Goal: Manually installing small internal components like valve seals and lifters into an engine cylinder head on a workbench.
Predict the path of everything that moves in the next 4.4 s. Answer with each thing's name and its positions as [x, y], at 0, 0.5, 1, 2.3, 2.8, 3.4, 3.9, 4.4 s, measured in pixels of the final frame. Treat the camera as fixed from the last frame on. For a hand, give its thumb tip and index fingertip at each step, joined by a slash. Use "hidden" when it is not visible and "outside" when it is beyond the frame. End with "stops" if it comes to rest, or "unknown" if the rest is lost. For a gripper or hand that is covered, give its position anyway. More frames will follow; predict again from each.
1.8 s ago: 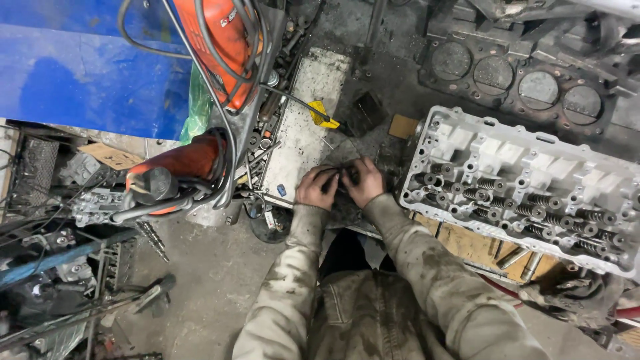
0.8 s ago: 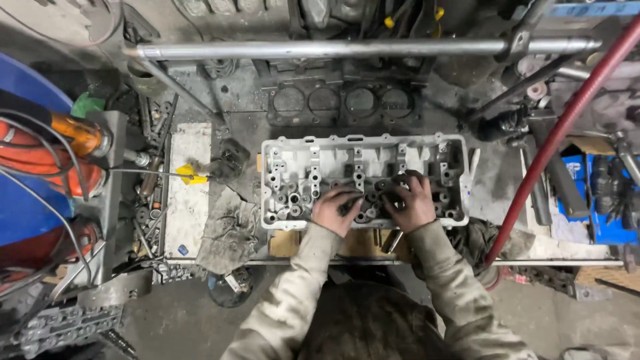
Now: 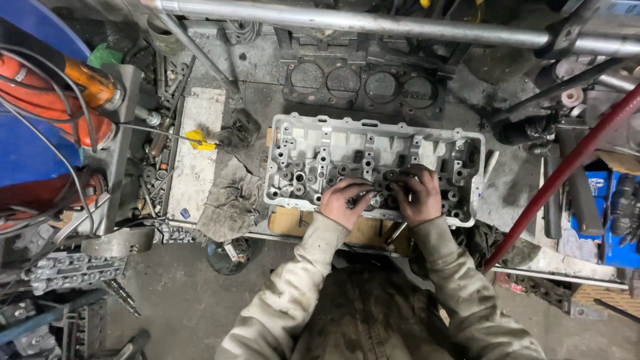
small dark cylindrical metal part: [354, 200] [361, 196] [365, 195] [366, 195] [364, 189] hidden hidden [339, 189]
left hand: [370, 194]/[371, 185] [380, 193]/[380, 186] [382, 192]/[384, 190] [385, 190]/[383, 188] [384, 185]/[383, 181] [365, 177]/[366, 171] [366, 175]/[367, 170] [352, 179]/[352, 172]
right hand: [394, 187]/[396, 177] [391, 194]/[395, 185] [392, 198]/[397, 189] [391, 198]/[396, 186] [389, 191]/[395, 182] [388, 193]/[390, 185] [401, 186]/[406, 179] [402, 170]/[385, 169]

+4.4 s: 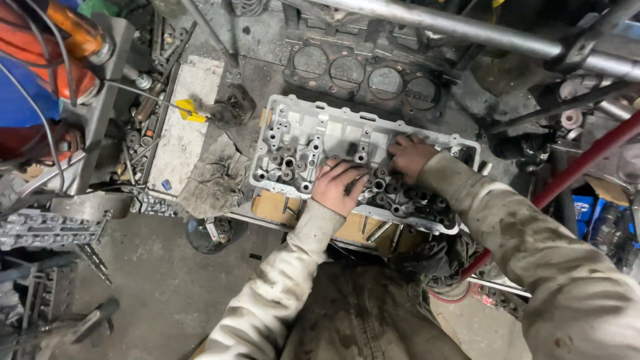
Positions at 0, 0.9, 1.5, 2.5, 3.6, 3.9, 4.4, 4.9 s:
small dark cylindrical metal part: [350, 186] [329, 188] [339, 188] [339, 188] hidden hidden hidden hidden
dirty grey rag: [215, 178] [215, 178] [215, 178] [215, 178] [267, 185] [265, 181] [260, 176] [258, 197]
left hand: [365, 177]/[365, 171] [344, 178]/[344, 171] [354, 180]/[354, 173] [355, 180]/[355, 173] [276, 188]/[272, 185] [276, 185]/[269, 179] [274, 183]/[268, 176] [276, 186]/[280, 174]
right hand: [409, 177]/[393, 173] [403, 172]/[391, 158] [400, 172]/[386, 160] [386, 168]/[381, 161] [291, 192]/[289, 182] [290, 193]/[292, 178] [295, 188]/[296, 174] [288, 200]/[289, 193]

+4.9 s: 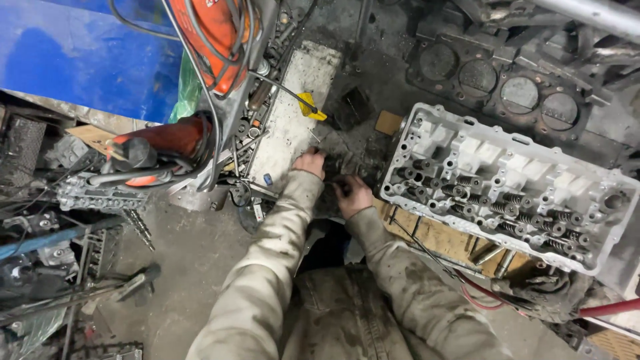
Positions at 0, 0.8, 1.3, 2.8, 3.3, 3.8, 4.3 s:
left hand: [318, 166]/[324, 155] [381, 222]/[382, 211] [501, 236]/[499, 231] [478, 226]/[483, 223] [476, 226]/[486, 221] [485, 229]/[494, 224] [481, 227]/[495, 222]
right hand: [333, 185]/[335, 179] [475, 270]/[474, 263] [513, 257]/[522, 254] stops

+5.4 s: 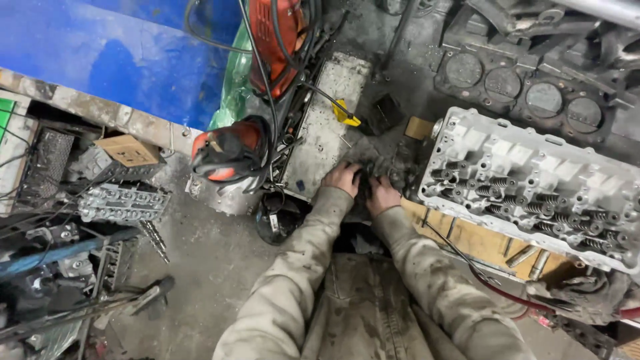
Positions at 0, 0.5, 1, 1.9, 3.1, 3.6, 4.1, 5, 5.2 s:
dirty grey rag: [368, 165] [366, 165] [376, 165] [373, 158] [368, 162] [380, 160] stops
left hand: [359, 175]/[359, 166] [349, 169]/[352, 159] [357, 162]/[364, 156] [362, 178]/[364, 169] [350, 172]/[349, 164] [517, 207]/[518, 200] [549, 198]/[555, 195] [542, 193]/[551, 193] [546, 189]/[556, 190]
right hand: [370, 190]/[370, 176] [367, 192]/[370, 175] [375, 192]/[379, 185] [383, 188]/[380, 180] [369, 184]/[374, 172] [568, 233]/[571, 230] [562, 222]/[566, 216] [572, 223]/[577, 214] [573, 223]/[578, 215]

